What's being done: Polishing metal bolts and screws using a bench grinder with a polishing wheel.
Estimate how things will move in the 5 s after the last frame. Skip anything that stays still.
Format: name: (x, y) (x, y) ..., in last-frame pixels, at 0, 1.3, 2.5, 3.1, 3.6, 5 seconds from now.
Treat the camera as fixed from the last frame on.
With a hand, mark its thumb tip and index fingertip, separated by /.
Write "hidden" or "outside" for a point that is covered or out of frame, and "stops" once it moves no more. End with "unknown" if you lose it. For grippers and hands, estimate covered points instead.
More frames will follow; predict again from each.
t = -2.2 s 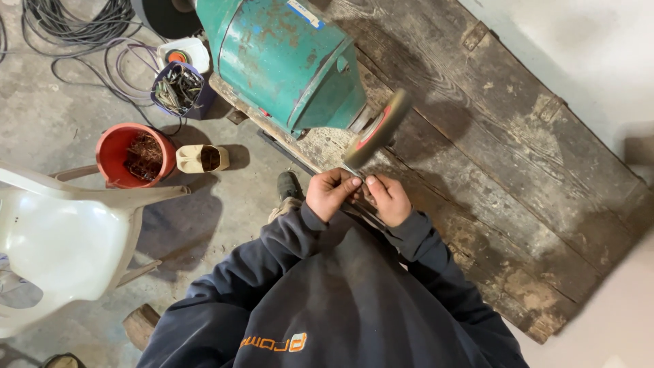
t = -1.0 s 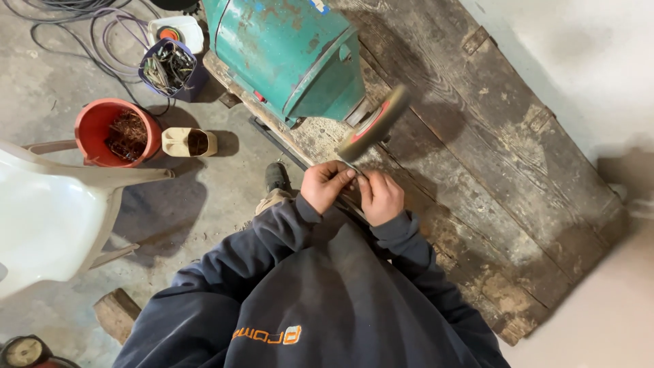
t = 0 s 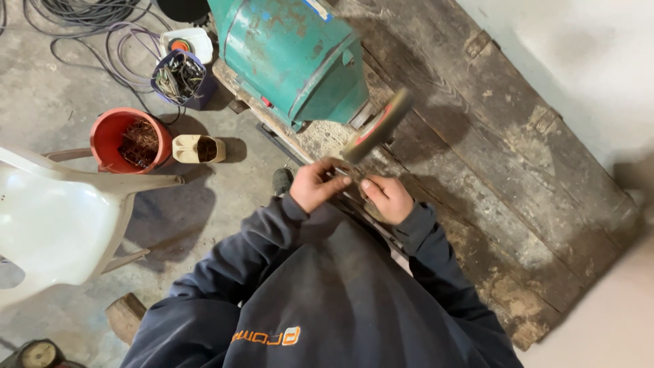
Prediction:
small thin metal bolt: (349, 175) (341, 171) (346, 173) (344, 186) (347, 184) (376, 168)
left hand: (348, 178)/(347, 173) (329, 166)/(323, 173) (331, 158)/(329, 185) (331, 189)/(326, 192) (332, 187)/(332, 201) (369, 174)/(377, 170)
right hand: (364, 182)/(365, 192) (360, 171)/(351, 186) (362, 176)/(356, 189) (352, 187)/(355, 183) (358, 187)/(357, 190) (384, 173)/(386, 168)

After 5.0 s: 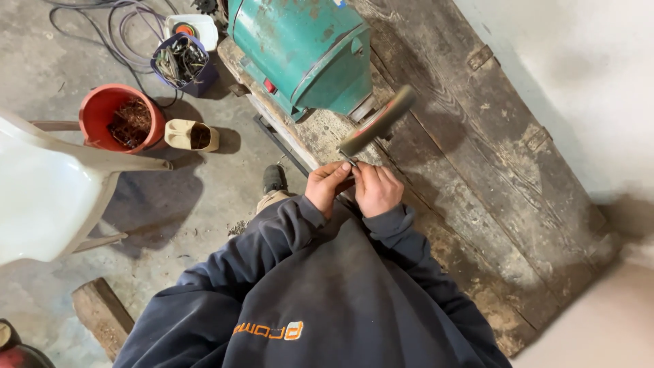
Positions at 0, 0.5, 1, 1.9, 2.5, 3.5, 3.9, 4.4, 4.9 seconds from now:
small thin metal bolt: (350, 162) (348, 158) (350, 160) (340, 155) (338, 154) (329, 161) (330, 159) stops
left hand: (343, 166)/(352, 164) (343, 164)/(349, 164) (346, 164)/(343, 170) (339, 161)/(343, 164) (339, 161)/(341, 162) (331, 167)/(335, 164) (335, 165)/(337, 167) (336, 168)/(338, 171) (333, 168)/(343, 162)
right hand: (356, 168)/(359, 163) (355, 162)/(352, 164) (362, 162)/(358, 175) (345, 167)/(347, 159) (349, 164)/(341, 164) (337, 172)/(335, 169) (342, 171)/(337, 172) (349, 170)/(345, 180) (343, 174)/(337, 181)

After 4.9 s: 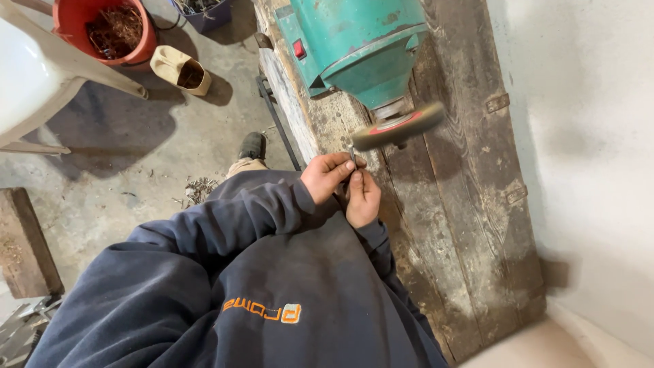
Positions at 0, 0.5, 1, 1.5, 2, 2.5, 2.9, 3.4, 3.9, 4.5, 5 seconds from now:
small thin metal bolt: (354, 156) (356, 158) (352, 156) (354, 166) (351, 169) (301, 179) (249, 157) (284, 102) (309, 61) (309, 61) (312, 142)
left hand: (350, 166)/(362, 165) (356, 165)/(356, 170) (357, 167)/(347, 172) (356, 173)/(352, 173) (350, 182)/(345, 179) (296, 182)/(299, 170) (254, 174)/(254, 162) (277, 153)/(274, 157) (253, 173)/(251, 173) (218, 140)/(212, 125) (135, 188)/(128, 175)
right hand: (357, 176)/(348, 181) (357, 178)/(347, 182) (350, 181)/(341, 189) (346, 182)/(337, 180) (342, 189)/(334, 186) (313, 192)/(313, 178) (383, 159)/(385, 158) (463, 135)/(467, 143) (368, 129)/(370, 134) (324, 169)/(327, 172) (309, 142)/(313, 144)

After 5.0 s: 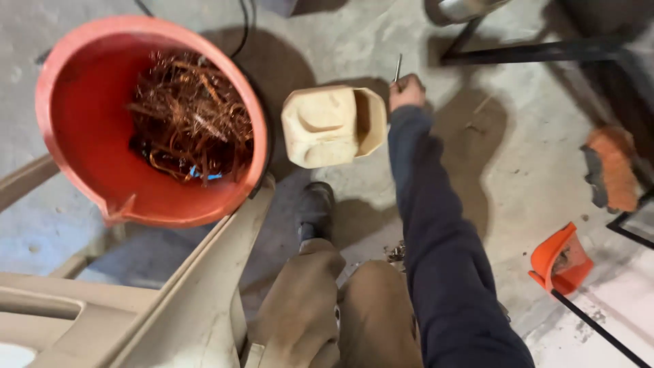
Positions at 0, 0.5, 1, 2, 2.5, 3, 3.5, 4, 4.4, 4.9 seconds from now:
small thin metal bolt: (398, 70) (478, 181) (464, 225) (516, 248) (554, 265) hidden hidden hidden hidden hidden
long silver threaded bolt: hidden hidden (466, 207) (474, 215) (520, 270) outside hidden hidden hidden hidden
left hand: (128, 357)/(107, 342) (197, 301)/(180, 277) (293, 219)/(289, 196) (256, 252)/(248, 231) (266, 271)/(256, 252) (232, 282)/(224, 260) unknown
right hand: (391, 78)/(401, 78) (479, 183)/(481, 177) (466, 230)/(474, 228) (472, 224)/(475, 224) (531, 279)/(520, 269) outside unknown

